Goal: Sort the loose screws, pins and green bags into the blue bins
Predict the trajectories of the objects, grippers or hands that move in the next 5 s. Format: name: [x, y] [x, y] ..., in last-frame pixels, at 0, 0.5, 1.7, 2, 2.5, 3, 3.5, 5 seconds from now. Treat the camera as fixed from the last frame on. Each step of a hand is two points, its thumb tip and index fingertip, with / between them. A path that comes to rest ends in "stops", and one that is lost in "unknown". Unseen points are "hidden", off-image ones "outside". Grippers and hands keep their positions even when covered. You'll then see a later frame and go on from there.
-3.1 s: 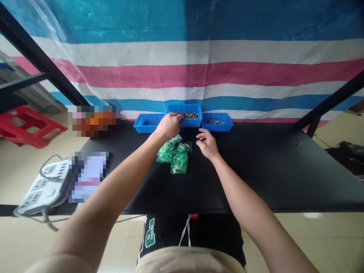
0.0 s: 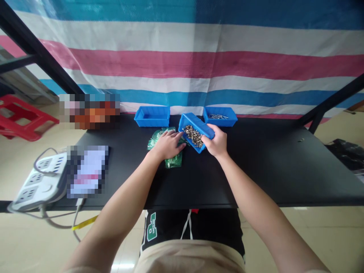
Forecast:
blue plastic bin: [196, 132] [194, 136] [189, 133] [187, 135] [184, 137] [185, 137] [187, 137] [203, 128]
pile of brass screws: [193, 136] [189, 140] hidden hidden hidden hidden [190, 154] [190, 154]
left hand: [185, 144]/[184, 133] [183, 147]/[183, 133] [190, 148]/[193, 134] [191, 149]/[193, 137] [191, 150]/[191, 142] [191, 151]/[190, 144] [189, 154]/[191, 144] [181, 138]/[184, 121]
right hand: [202, 135]/[204, 126] [196, 140]/[199, 130] [185, 150]/[184, 133] [186, 151]/[182, 138] [184, 154]/[177, 143] [186, 155]/[177, 145] [188, 154]/[178, 144] [215, 127]/[218, 119]

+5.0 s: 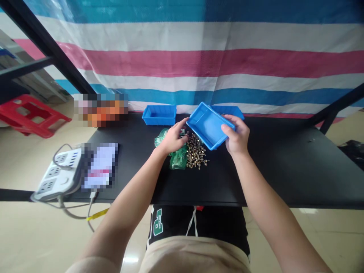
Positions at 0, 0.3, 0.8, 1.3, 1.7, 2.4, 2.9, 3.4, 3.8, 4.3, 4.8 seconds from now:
blue plastic bin: [210, 126] [207, 129] [199, 119] [193, 119] [189, 118] [192, 113] stops
blue plastic bin: [230, 112] [230, 112] [230, 112] [230, 112] [230, 112] [230, 112] [230, 112] [231, 117] [232, 118] [224, 114] [206, 118]
pile of silver pins: [225, 116] [225, 116] [225, 116] [225, 116] [225, 116] [225, 116] [225, 116] [226, 118] [227, 119] [215, 117] [200, 122]
left hand: [187, 136]/[190, 119] [193, 137]/[191, 132] [187, 129]/[182, 118] [183, 134]/[179, 132] [184, 134]/[180, 136] [181, 131]/[181, 130] [177, 130]/[173, 118] [175, 128]/[171, 117] [177, 127]/[175, 118] [187, 124]/[185, 118] [184, 122]/[184, 117]
right hand: [222, 125]/[225, 117] [232, 117]/[222, 115] [209, 130]/[207, 128] [205, 128]/[204, 127] [202, 125]/[202, 120] [198, 130]/[202, 115] [224, 125]/[229, 114] [221, 127]/[230, 122] [225, 123]/[230, 123] [210, 126]/[216, 127] [200, 134]/[206, 130]

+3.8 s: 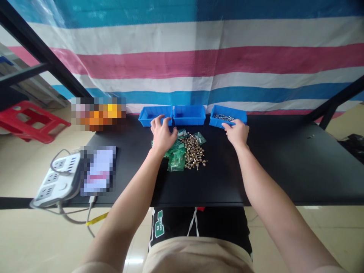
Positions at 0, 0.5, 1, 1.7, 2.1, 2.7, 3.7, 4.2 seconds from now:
blue plastic bin: [228, 118] [214, 116] [198, 120] [193, 126] [194, 129] [191, 129] [182, 131] [181, 132]
pile of silver pins: [224, 118] [209, 117] [195, 123] [191, 127] [192, 130] [191, 130] [188, 139] [188, 142]
left hand: [175, 128]/[172, 119] [184, 125]/[182, 119] [180, 123]/[181, 118] [174, 123]/[180, 120] [174, 123]/[181, 120] [170, 125]/[169, 129] [191, 142]/[193, 133] [190, 141]/[191, 137]
right hand: [223, 122]/[228, 122] [207, 127]/[214, 127] [197, 135]/[203, 130] [213, 121]/[208, 127] [210, 129]/[203, 124] [204, 134]/[208, 122] [191, 145]/[199, 129] [190, 147]/[197, 130]

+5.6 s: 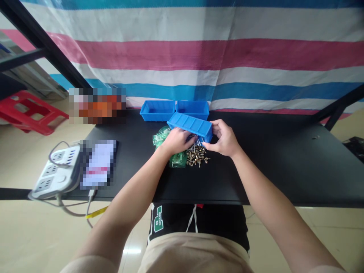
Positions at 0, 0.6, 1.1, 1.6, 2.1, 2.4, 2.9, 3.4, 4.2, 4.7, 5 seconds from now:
blue plastic bin: [191, 126] [197, 126] [208, 124] [207, 122] [212, 118] [232, 105] [230, 118] [232, 116] [230, 114] [227, 112] [227, 111]
pile of silver pins: [196, 142] [189, 139] stops
left hand: [196, 138]/[195, 137] [197, 145]/[196, 145] [196, 144]/[195, 145] [196, 141]/[200, 135] [199, 142]/[202, 132] [188, 129]/[190, 123] [181, 124]/[183, 120] [177, 122]/[178, 118] [170, 117]/[171, 115] [156, 115]/[156, 114] [157, 118]/[155, 113]
right hand: [201, 145]/[207, 126] [209, 142]/[213, 123] [218, 134]/[226, 119] [218, 137]/[226, 119] [223, 128]/[230, 112] [247, 108]/[244, 105] [251, 110]/[245, 114] [238, 116]/[244, 115] [220, 125]/[224, 116] [213, 128]/[219, 114] [214, 127]/[220, 114]

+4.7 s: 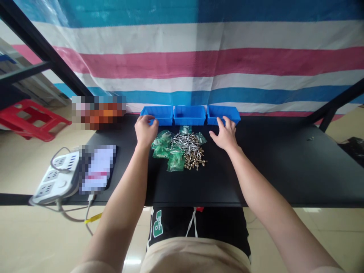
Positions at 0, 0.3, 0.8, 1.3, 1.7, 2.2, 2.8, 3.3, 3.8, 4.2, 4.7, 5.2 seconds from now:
pile of silver pins: [184, 142] [184, 142] [184, 142] [184, 142] [182, 142] [183, 141] [184, 140] [183, 139] [183, 139] [184, 140] [183, 141] [176, 138]
left hand: [155, 120]/[155, 119] [156, 122]/[154, 118] [164, 126]/[158, 118] [160, 123]/[158, 124] [174, 134]/[171, 128] [182, 140]/[179, 130] [183, 142]/[181, 131] [183, 144]/[182, 131] [183, 144]/[184, 131] [185, 139]/[185, 132] [182, 133]/[185, 131] [172, 122]/[183, 130]
right hand: [211, 131]/[216, 118] [211, 131]/[217, 117] [209, 133]/[214, 118] [195, 142]/[198, 122] [181, 159]/[183, 134] [183, 152]/[181, 137] [182, 151]/[182, 141] [182, 149]/[184, 141] [183, 146]/[184, 141] [186, 142]/[187, 142] [188, 139]/[188, 139] [178, 134]/[177, 134]

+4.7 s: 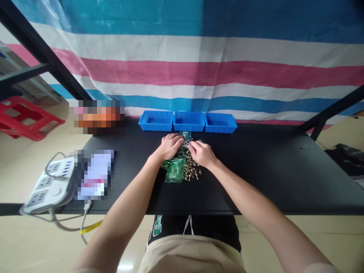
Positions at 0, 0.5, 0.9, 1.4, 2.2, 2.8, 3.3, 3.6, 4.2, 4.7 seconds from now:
left hand: [182, 139]/[185, 137] [173, 129]/[182, 136] [177, 130]/[180, 141] [182, 136]/[183, 139] stops
right hand: [188, 146]/[188, 145] [178, 141]/[177, 140] [174, 144]/[172, 138] [187, 149]/[188, 137] [186, 157]/[189, 144] [181, 160]/[187, 147] [184, 157]/[188, 152] [184, 154]/[190, 155] [185, 152]/[191, 156] [185, 144]/[190, 151]

